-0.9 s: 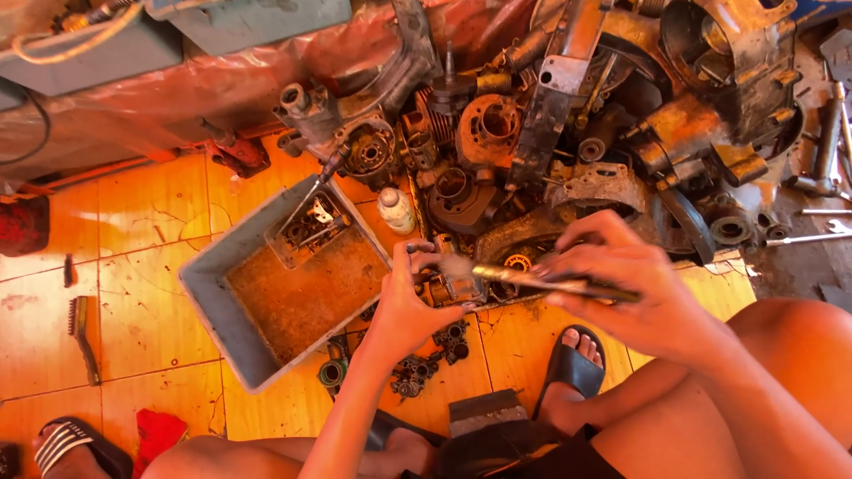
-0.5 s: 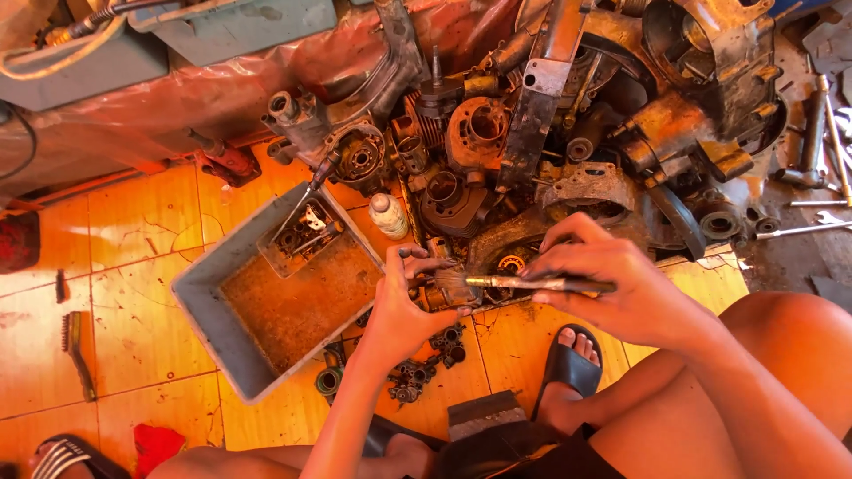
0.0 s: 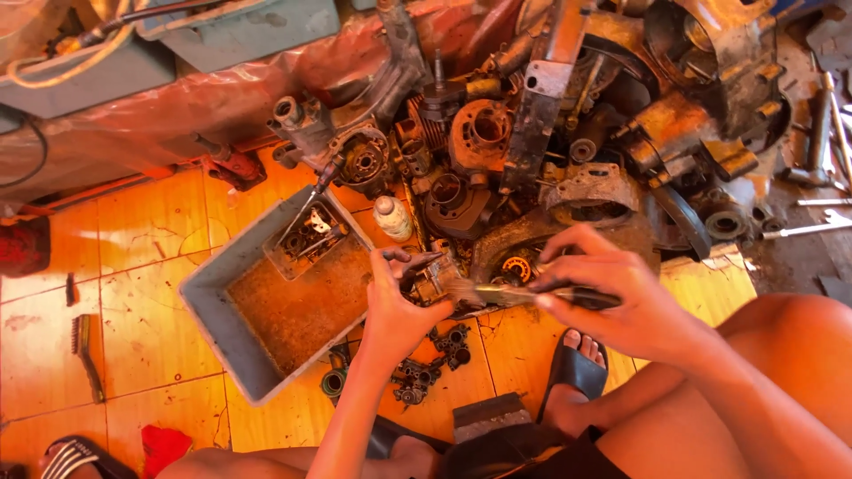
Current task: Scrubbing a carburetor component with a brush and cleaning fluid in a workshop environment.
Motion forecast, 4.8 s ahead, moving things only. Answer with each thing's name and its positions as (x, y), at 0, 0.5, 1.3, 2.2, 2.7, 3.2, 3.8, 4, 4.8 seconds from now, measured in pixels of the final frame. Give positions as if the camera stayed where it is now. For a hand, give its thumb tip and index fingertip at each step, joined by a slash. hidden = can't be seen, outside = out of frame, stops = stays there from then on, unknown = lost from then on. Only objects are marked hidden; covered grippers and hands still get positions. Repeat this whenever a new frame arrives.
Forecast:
black-handled paintbrush: (532, 295) (531, 277) (520, 294) (544, 257) (535, 268) (525, 271) (520, 271) (538, 233) (546, 252)
small metal carburetor body: (430, 279) (438, 286) (442, 284) (451, 291) (454, 293) (451, 292) (446, 288) (449, 283) (436, 283)
left hand: (450, 296)/(410, 264) (462, 302)/(438, 246) (465, 307)/(438, 242) (473, 314)/(438, 256) (476, 317)/(447, 252) (466, 319)/(444, 253) (458, 306)/(441, 252) (456, 307)/(439, 254) (456, 306)/(426, 244)
right hand: (539, 303)/(530, 293) (542, 287)/(530, 269) (534, 302)/(525, 292) (565, 264)/(550, 250) (561, 279)/(543, 264) (539, 273)/(541, 271) (536, 245)/(538, 244) (553, 234)/(559, 236) (564, 252)/(559, 251)

